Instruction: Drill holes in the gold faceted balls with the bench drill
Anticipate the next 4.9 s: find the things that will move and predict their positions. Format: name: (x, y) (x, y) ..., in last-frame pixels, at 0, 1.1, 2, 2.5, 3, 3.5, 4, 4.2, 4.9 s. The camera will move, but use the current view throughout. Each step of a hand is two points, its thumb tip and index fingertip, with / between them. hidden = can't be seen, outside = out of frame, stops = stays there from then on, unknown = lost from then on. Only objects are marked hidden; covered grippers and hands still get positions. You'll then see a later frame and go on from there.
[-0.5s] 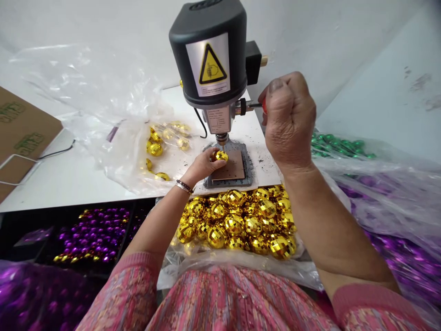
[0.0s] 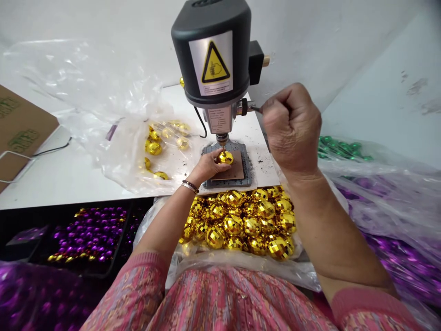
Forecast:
gold faceted ball: (160, 176) (160, 176) (160, 176) (165, 181) (186, 159) (216, 156) (223, 158) stops
drill feed lever with red knob: (258, 109) (263, 94) (262, 99) (260, 102) (260, 103) (261, 102) (261, 83) (262, 81) (256, 119)
left hand: (231, 166)/(225, 149) (228, 168)/(225, 156) (168, 159)/(172, 158) (173, 184)/(168, 175) (176, 146)/(191, 148) (221, 158)/(218, 150) unknown
right hand: (268, 95)/(270, 116) (283, 57)/(272, 92) (273, 57)/(278, 87) (279, 74)/(273, 97) (275, 76)/(272, 103) (273, 71)/(271, 101) (280, 9)/(267, 54) (276, 10)/(270, 54) (264, 132)/(251, 134)

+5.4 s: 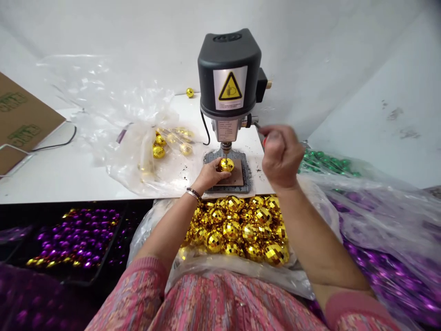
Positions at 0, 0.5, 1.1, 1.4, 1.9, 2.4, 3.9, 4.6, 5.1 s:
gold faceted ball: (227, 165) (298, 259) stops
gold faceted ball: hidden hidden (144, 166) (139, 168) (171, 159) (207, 165) (227, 165) (227, 165) (245, 249)
drill feed lever with red knob: (262, 133) (266, 107) (265, 108) (264, 112) (265, 114) (264, 116) (262, 131) (260, 130) (264, 116)
left hand: (230, 174)/(225, 158) (259, 218)/(263, 193) (145, 170)/(144, 163) (148, 181)/(145, 173) (177, 161)/(178, 154) (204, 156)/(208, 155) (229, 174)/(226, 156) (231, 175)/(229, 159) (227, 206)/(236, 187)
right hand: (272, 128)/(257, 133) (266, 66)/(269, 93) (277, 75)/(265, 98) (278, 77)/(265, 106) (279, 87)/(269, 111) (272, 92)/(266, 113) (264, 139)/(259, 145) (270, 129)/(260, 137) (279, 91)/(272, 113)

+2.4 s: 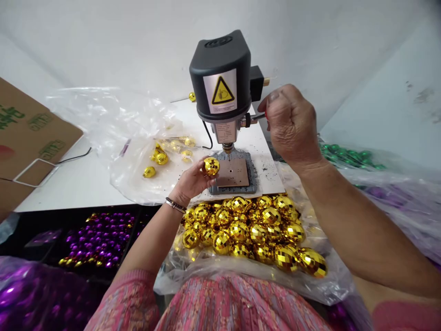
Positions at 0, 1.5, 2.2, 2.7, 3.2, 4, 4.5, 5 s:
gold faceted ball: (211, 167) (231, 166) (232, 166) (252, 251) hidden hidden hidden hidden
gold faceted ball: hidden hidden hidden hidden hidden (185, 164) (208, 174) (222, 168)
drill feed lever with red knob: (261, 116) (261, 131) (259, 130) (262, 115) (259, 119) (260, 123) (260, 122) (262, 99)
left hand: (207, 159)/(212, 157) (235, 175)/(231, 157) (236, 175)/(234, 159) (232, 208)/(240, 188) (185, 158)/(185, 153) (191, 169)/(181, 161) (211, 179)/(206, 164) (226, 173)/(220, 161)
right hand: (267, 91)/(264, 112) (263, 139)/(259, 145) (269, 128)/(259, 137) (275, 89)/(270, 111) (273, 99)/(265, 119) (272, 110)/(262, 125) (271, 113)/(264, 128) (269, 46)/(272, 77)

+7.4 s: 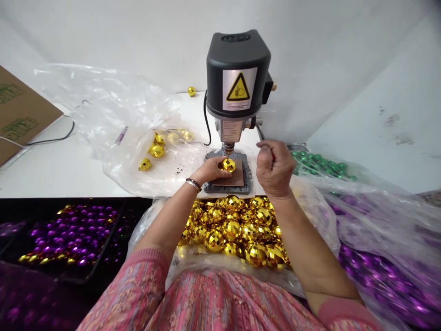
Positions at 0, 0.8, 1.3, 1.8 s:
drill feed lever with red knob: (261, 135) (268, 119) (264, 121) (263, 123)
left hand: (231, 175)/(231, 167) (250, 211)/(256, 190) (136, 133)/(114, 108) unknown
right hand: (263, 149)/(253, 148) (277, 90)/(275, 112) (278, 106)/(268, 120) (276, 115)/(267, 125)

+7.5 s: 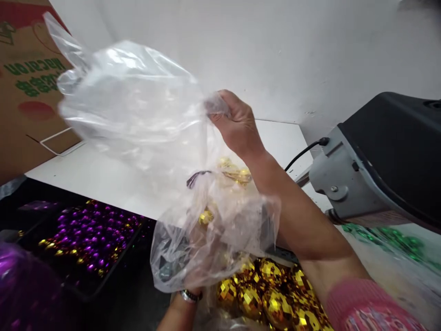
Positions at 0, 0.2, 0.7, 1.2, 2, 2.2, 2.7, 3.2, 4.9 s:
clear plastic bag of gold balls: (179, 165) (196, 168) (201, 158) (200, 153) (210, 143) (209, 143) (203, 157) (205, 163) (209, 170)
right hand: (208, 109)/(204, 107) (229, 134)/(228, 110) (244, 182)/(254, 168) (238, 166)/(237, 160) (240, 196)/(245, 198) (232, 183)/(247, 174) (225, 168)/(229, 161) (230, 170)/(234, 164) unknown

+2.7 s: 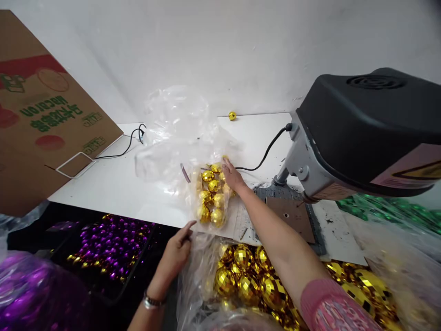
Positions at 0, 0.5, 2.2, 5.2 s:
clear plastic bag of gold balls: (194, 161) (194, 166) (199, 171) hidden
purple tie strip: (185, 173) (185, 173) hidden (398, 330)
left hand: (189, 237)/(195, 220) (206, 219)/(209, 205) (196, 181)/(196, 175) unknown

